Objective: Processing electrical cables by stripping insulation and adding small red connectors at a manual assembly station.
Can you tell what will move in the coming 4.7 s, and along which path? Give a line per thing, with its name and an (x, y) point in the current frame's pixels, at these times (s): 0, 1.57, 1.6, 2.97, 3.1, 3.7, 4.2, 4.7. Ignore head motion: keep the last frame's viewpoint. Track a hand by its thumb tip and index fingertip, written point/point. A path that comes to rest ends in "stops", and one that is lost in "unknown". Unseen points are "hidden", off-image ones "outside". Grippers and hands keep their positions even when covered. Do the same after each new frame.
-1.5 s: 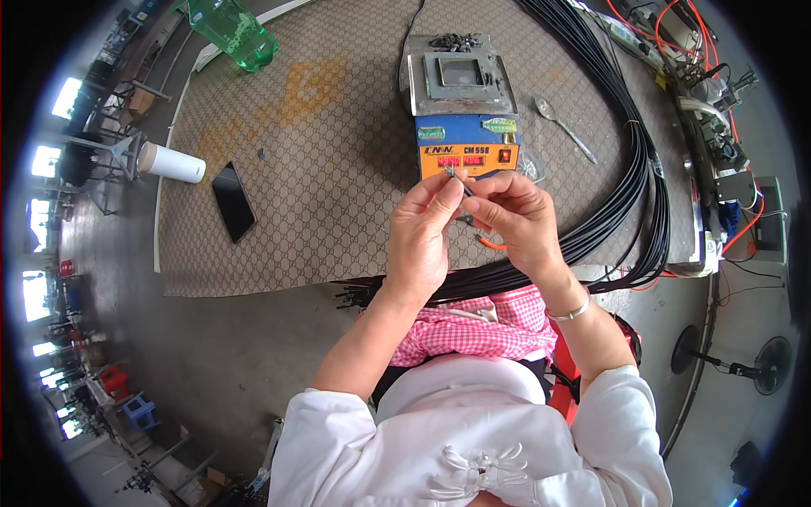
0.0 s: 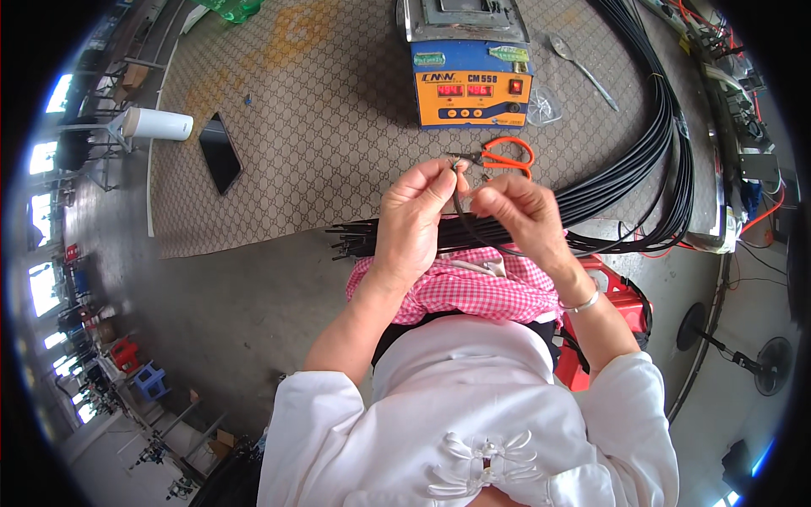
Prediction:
orange-handled scissors: (497, 158) (523, 204) (523, 205) (511, 205) (502, 180) (500, 154) stops
black cable: (464, 222) (460, 243) (460, 243) (458, 242) (464, 235) (470, 198) stops
left hand: (447, 172)/(461, 162) (449, 187)/(462, 178) (450, 187)/(462, 177) (446, 188)/(456, 177) (448, 188)/(455, 176) (449, 181)/(458, 176) (441, 178)/(452, 179) (446, 180)/(454, 184)
right hand: (481, 201)/(479, 199) (509, 211)/(490, 200) (510, 213)/(489, 203) (490, 207)/(501, 188) (508, 186)/(505, 151) (470, 207)/(470, 201) (475, 207)/(478, 204) (479, 206)/(482, 203)

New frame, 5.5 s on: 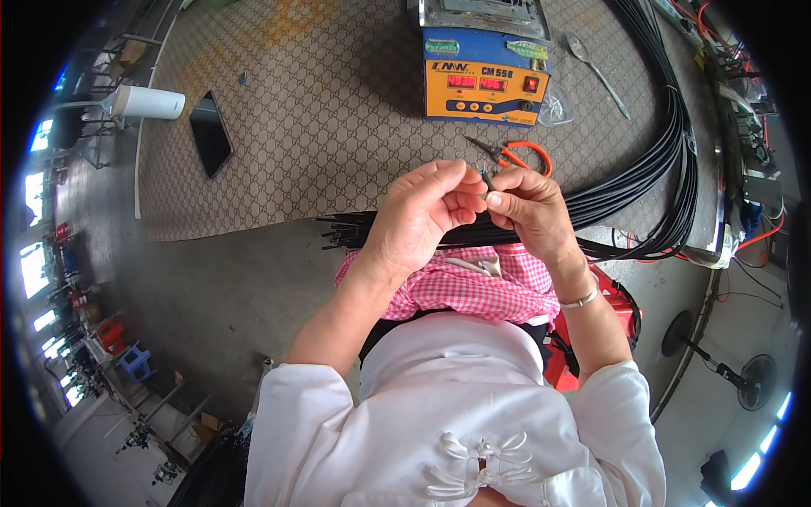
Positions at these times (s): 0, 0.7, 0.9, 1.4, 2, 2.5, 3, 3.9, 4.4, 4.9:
orange-handled scissors: (512, 155) (512, 155) (512, 155) (508, 162) (522, 215) (512, 226) (512, 227) (540, 226) (535, 233) (534, 234)
black cable: (489, 185) (496, 164) (490, 166) (460, 232) (458, 235) (457, 240) (457, 241) (455, 247) stops
left hand: (452, 167)/(470, 175) (453, 151)/(472, 149) (466, 168)/(476, 154) (443, 182)/(456, 166) (444, 189)/(458, 185) (443, 191)/(457, 187) (442, 190)/(455, 186) (443, 204)/(457, 204) (451, 205)/(463, 208) (451, 208)/(463, 208)
right hand: (494, 194)/(492, 190) (502, 174)/(507, 162) (490, 177)/(498, 168) (525, 174)/(517, 155) (500, 217)/(484, 201) (491, 240)/(477, 212) (487, 245)/(480, 212) (513, 230)/(511, 217) (508, 244)/(507, 226) (509, 246)/(514, 225)

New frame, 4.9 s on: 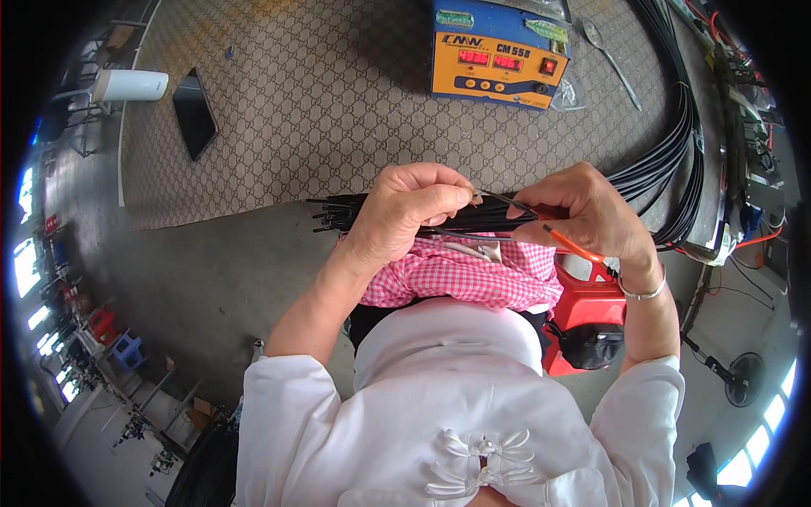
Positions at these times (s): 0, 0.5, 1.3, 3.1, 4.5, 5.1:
orange-handled scissors: (547, 226) (544, 226) (555, 208) (525, 147) stops
black cable: (459, 234) (457, 234) (455, 229) (516, 115) outside (557, 72)
left hand: (459, 194)/(471, 194) (461, 193)/(472, 195) (450, 188)/(461, 189) (461, 96)/(482, 99) (453, 136)/(460, 126) (478, 72)/(504, 79)
right hand: (521, 237)/(525, 215) (519, 231)/(523, 210) (530, 172)/(515, 183) (529, 134)/(531, 117) outside (569, 82)/(558, 67)

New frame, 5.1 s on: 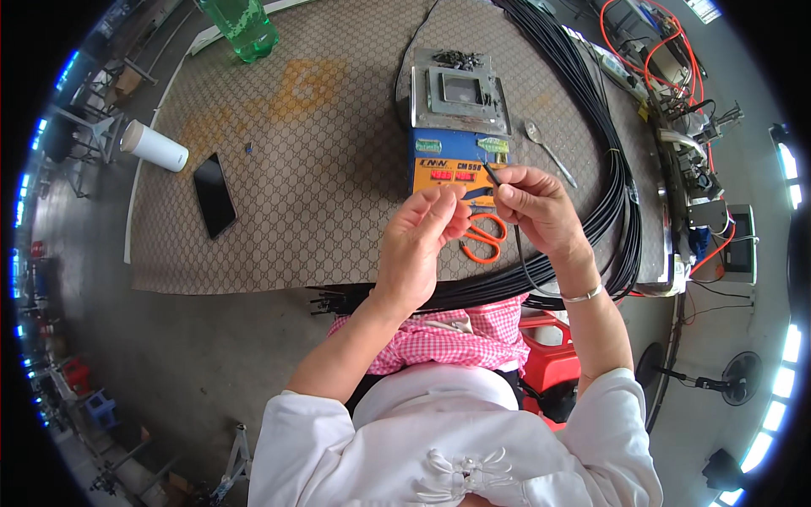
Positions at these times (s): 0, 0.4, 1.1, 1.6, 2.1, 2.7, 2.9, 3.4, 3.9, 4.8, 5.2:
black cable: (497, 181) (484, 212) (488, 235) (500, 251) hidden hidden hidden hidden hidden hidden hidden
black cable: hidden hidden hidden hidden hidden (528, 306) (521, 327) (465, 338) (459, 354) (458, 320) (470, 295)
left hand: (443, 193)/(461, 193) (448, 194)/(472, 205) (454, 210)/(482, 224) (477, 226)/(497, 236) (470, 276)/(476, 274) (494, 311)/(494, 288) (478, 345)/(481, 321) (459, 341)/(457, 336) (418, 358)/(428, 359) (450, 322)/(442, 328) (439, 301)/(443, 292)
right hand: (505, 187)/(498, 177) (494, 220)/(487, 209) (497, 245)/(491, 235) (509, 264)/(501, 254) (548, 316)/(549, 311) (567, 286)/(555, 290) (603, 292)/(592, 299) (473, 348)/(475, 337) (503, 349)/(505, 346) (476, 322)/(474, 322) (478, 309)/(480, 304)

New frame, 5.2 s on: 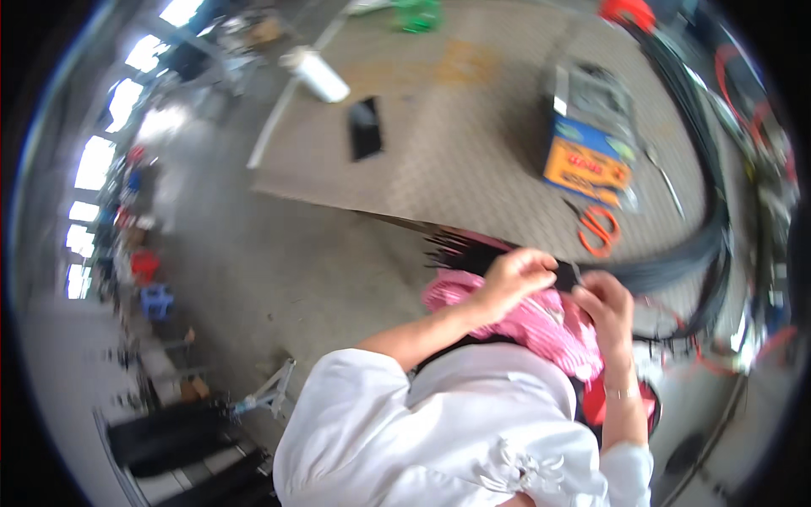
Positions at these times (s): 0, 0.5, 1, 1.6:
black cable: (577, 278) (569, 296) (577, 284) (542, 306)
left hand: (550, 272)/(555, 267) (560, 281)/(564, 276) (568, 273)/(576, 269) (548, 255)/(554, 257)
right hand: (580, 292)/(583, 290) (574, 299)/(572, 304) (582, 288)/(579, 293) (592, 232)/(594, 218)

